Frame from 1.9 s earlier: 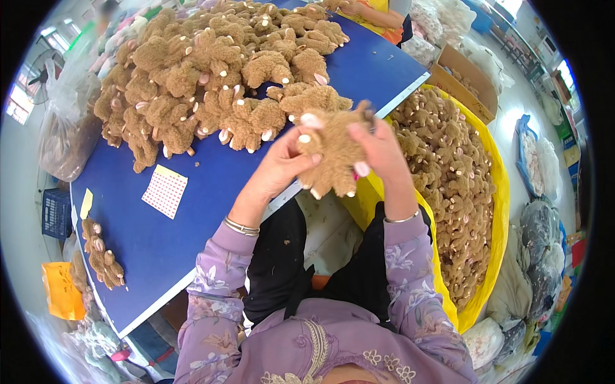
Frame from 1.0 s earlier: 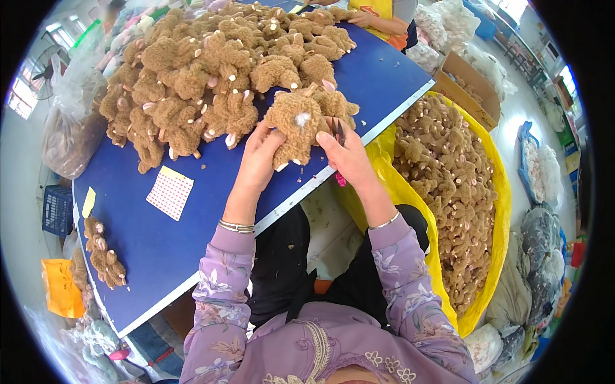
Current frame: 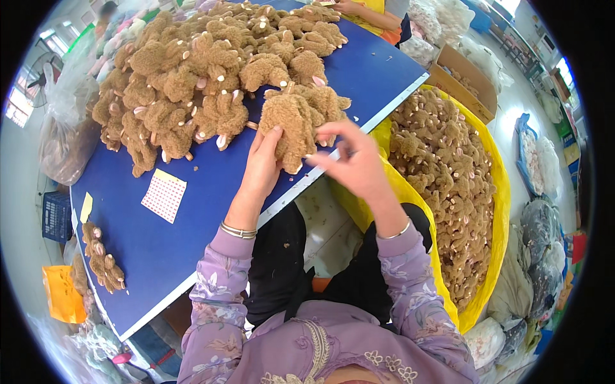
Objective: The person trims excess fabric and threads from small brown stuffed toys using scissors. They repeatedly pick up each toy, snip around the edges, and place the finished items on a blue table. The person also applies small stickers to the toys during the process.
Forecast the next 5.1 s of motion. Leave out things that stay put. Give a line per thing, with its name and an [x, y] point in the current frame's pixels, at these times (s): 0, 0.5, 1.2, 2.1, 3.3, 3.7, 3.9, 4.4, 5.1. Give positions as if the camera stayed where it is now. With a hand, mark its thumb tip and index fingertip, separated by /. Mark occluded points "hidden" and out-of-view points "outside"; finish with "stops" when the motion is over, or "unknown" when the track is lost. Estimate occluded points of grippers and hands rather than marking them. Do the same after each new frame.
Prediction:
brown plush toy: [287, 130] [303, 139] [291, 141] [304, 146] [308, 159] [287, 136] [288, 136] [283, 137] [292, 137]
thread snips with pink cord: [341, 152] [339, 160] [334, 148] [335, 138] [348, 151] [351, 134] [350, 139] [347, 144] [350, 135]
left hand: [276, 126]/[287, 117] [295, 135]/[299, 122] [268, 124]/[279, 117] [303, 142]/[307, 135] [305, 157]/[310, 138] [279, 136]/[284, 133] [279, 135]/[287, 135] [274, 133]/[278, 132] [281, 135]/[288, 136]
right hand: [313, 159]/[323, 133] [324, 139]/[316, 137] [312, 149]/[309, 143] [317, 134]/[323, 133] [331, 142]/[335, 137] [337, 132]/[329, 133] [326, 140]/[329, 131] [332, 144]/[336, 135] [330, 134]/[333, 135]

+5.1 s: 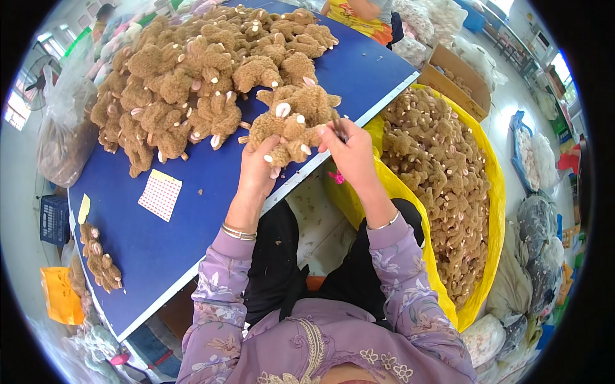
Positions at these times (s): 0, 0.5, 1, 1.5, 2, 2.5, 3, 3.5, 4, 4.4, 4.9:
brown plush toy: [283, 135] [278, 130] [274, 130] [274, 133] [279, 133] [275, 130] [276, 133] [262, 194] [216, 241] [223, 252] [233, 269]
thread snips with pink cord: [339, 132] [327, 145] [315, 148] [310, 157] [315, 155] [320, 151] [310, 160] [301, 184] [199, 168] [207, 181] [231, 199]
sheet of red stickers: [160, 195] [160, 195] [160, 195] [160, 195] [160, 195] [160, 195] [160, 195] [160, 195] [175, 200] [186, 202] [203, 218]
left hand: [273, 134]/[279, 135] [266, 130]/[274, 131] [267, 131]/[276, 133] [271, 134]/[277, 135] [274, 135]/[280, 135] [262, 129]/[268, 129] [272, 132]/[277, 130] [255, 194]/[260, 185] [212, 242]/[211, 229] [220, 255]/[215, 240] [233, 273]/[227, 259]
right hand: [319, 132]/[323, 133] [302, 147]/[304, 154] [296, 148]/[302, 141] [300, 157]/[307, 141] [305, 153]/[306, 144] [302, 151]/[303, 154] [299, 160]/[304, 152] [291, 192]/[285, 176] [195, 178]/[195, 174] [204, 189]/[200, 182] [229, 208]/[229, 201]

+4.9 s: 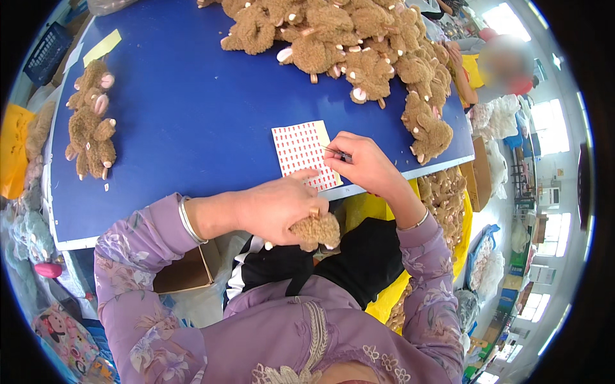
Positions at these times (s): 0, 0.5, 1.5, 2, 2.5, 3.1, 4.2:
brown plush toy: [315, 230] [324, 258] [324, 255] [324, 258] [324, 253] [324, 253] [335, 154]
thread snips with pink cord: [339, 156] [359, 194] [355, 198] [357, 205] [355, 210] [353, 208] [422, 164]
sheet of red stickers: [306, 156] [319, 184] [318, 182] [319, 184] [318, 186] [318, 182] [286, 147]
small red and white sticker: hidden hidden hidden hidden hidden [337, 195] [337, 159]
left hand: [308, 233]/[317, 217] [318, 266]/[325, 246] [316, 264]/[323, 245] [315, 268]/[325, 250] [319, 259]/[325, 245] [320, 258]/[324, 243] [331, 143]/[342, 135]
right hand: [331, 162]/[333, 155] [345, 200]/[345, 179] [343, 200]/[347, 190] [344, 205]/[345, 192] [344, 209]/[344, 195] [347, 202]/[345, 192] [388, 170]/[399, 170]

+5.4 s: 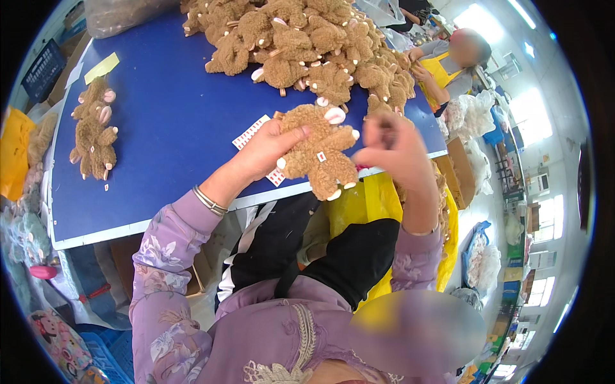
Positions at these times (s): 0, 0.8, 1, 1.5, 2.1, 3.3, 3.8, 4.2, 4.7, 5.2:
brown plush toy: [315, 149] [301, 145] [292, 145] [205, 116] [126, 128] [124, 118] stops
brown plush toy: [397, 133] [397, 133] [397, 133] [397, 133] [397, 133] [388, 129] [415, 155] [390, 149] [379, 159] [376, 157]
thread snips with pink cord: [386, 134] [333, 181] [333, 177] [351, 174] [350, 188] hidden [429, 159] [403, 155] [406, 153] [407, 151]
sheet of red stickers: [258, 146] [258, 146] [258, 146] [258, 146] [258, 146] [258, 146] [270, 120] [276, 120] stops
left hand: [311, 130]/[321, 127] [306, 133]/[313, 128] [297, 130]/[304, 125] [186, 105]/[193, 96] [143, 118]/[149, 106] [391, 245]/[406, 208] [288, 133]/[293, 103] [385, 143]/[382, 133] [382, 147]/[377, 149] [375, 121]/[372, 134]
right hand: [361, 147]/[381, 146] [316, 161]/[311, 150] [316, 162]/[306, 154] [339, 173]/[334, 178] [339, 187]/[336, 191] [393, 149]/[402, 139] [422, 152]/[418, 143] [402, 146]/[392, 137] [395, 145]/[390, 142] [398, 143]/[391, 145]

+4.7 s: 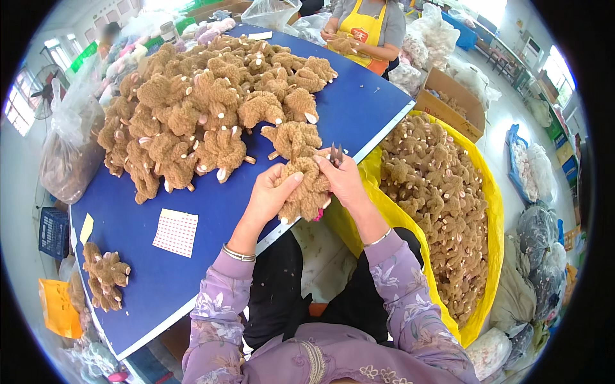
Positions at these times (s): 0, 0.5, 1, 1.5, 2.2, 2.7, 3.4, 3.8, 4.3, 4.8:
brown plush toy: [305, 188] [300, 189] [285, 179] [287, 176] [298, 165] [306, 162] [271, 157] [274, 156] [298, 152] [263, 155]
thread snips with pink cord: [336, 156] [335, 155] [318, 167] [333, 160] [332, 165] [336, 167] [328, 176] [302, 184] [305, 189] [290, 193]
left hand: [299, 175]/[298, 178] [275, 155]/[284, 168] [249, 150]/[265, 162] [277, 156]/[282, 148] [299, 181]/[299, 164] [299, 165]/[300, 159] [262, 154]/[264, 145] [264, 151]/[266, 143] [295, 161]/[299, 158] [274, 160]/[270, 153]
right hand: [316, 159]/[312, 158] [317, 155]/[315, 161] [303, 170]/[301, 169] [311, 167]/[312, 169] [312, 174]/[310, 170] [316, 174]/[313, 171] [302, 182]/[311, 165] [285, 184]/[287, 177] [291, 187]/[292, 165] [288, 191]/[296, 187]

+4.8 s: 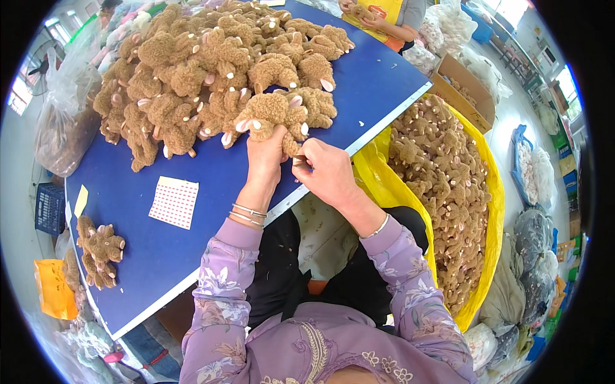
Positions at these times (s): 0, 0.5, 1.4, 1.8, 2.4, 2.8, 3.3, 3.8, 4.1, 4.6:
brown plush toy: [275, 119] [284, 118] [328, 147] [329, 149] [302, 137] [313, 134] [311, 138] [508, 91] [507, 190] hidden
brown plush toy: [316, 107] [316, 107] [316, 107] [316, 107] [316, 107] [316, 107] [316, 107] [316, 107] [308, 106] [318, 122]
thread snips with pink cord: [303, 161] [339, 134] [360, 125] [359, 126] [343, 145] [354, 141] [348, 142] [455, 125] [417, 122] [359, 123]
left hand: [286, 125]/[283, 118] [295, 128]/[291, 116] [344, 174]/[345, 152] [333, 152]/[332, 135] [294, 123]/[298, 116] [312, 137]/[311, 120] [306, 134]/[307, 121] [273, 106]/[274, 106] [290, 116]/[285, 108] [312, 129]/[308, 110]
right hand: [300, 159]/[309, 155] [316, 138]/[321, 137] [344, 127]/[333, 124] [342, 127]/[333, 128] [321, 154]/[322, 155] [332, 146]/[330, 139] [323, 156]/[323, 138] [439, 108]/[418, 93] [323, 124]/[332, 104] [349, 117]/[342, 128]

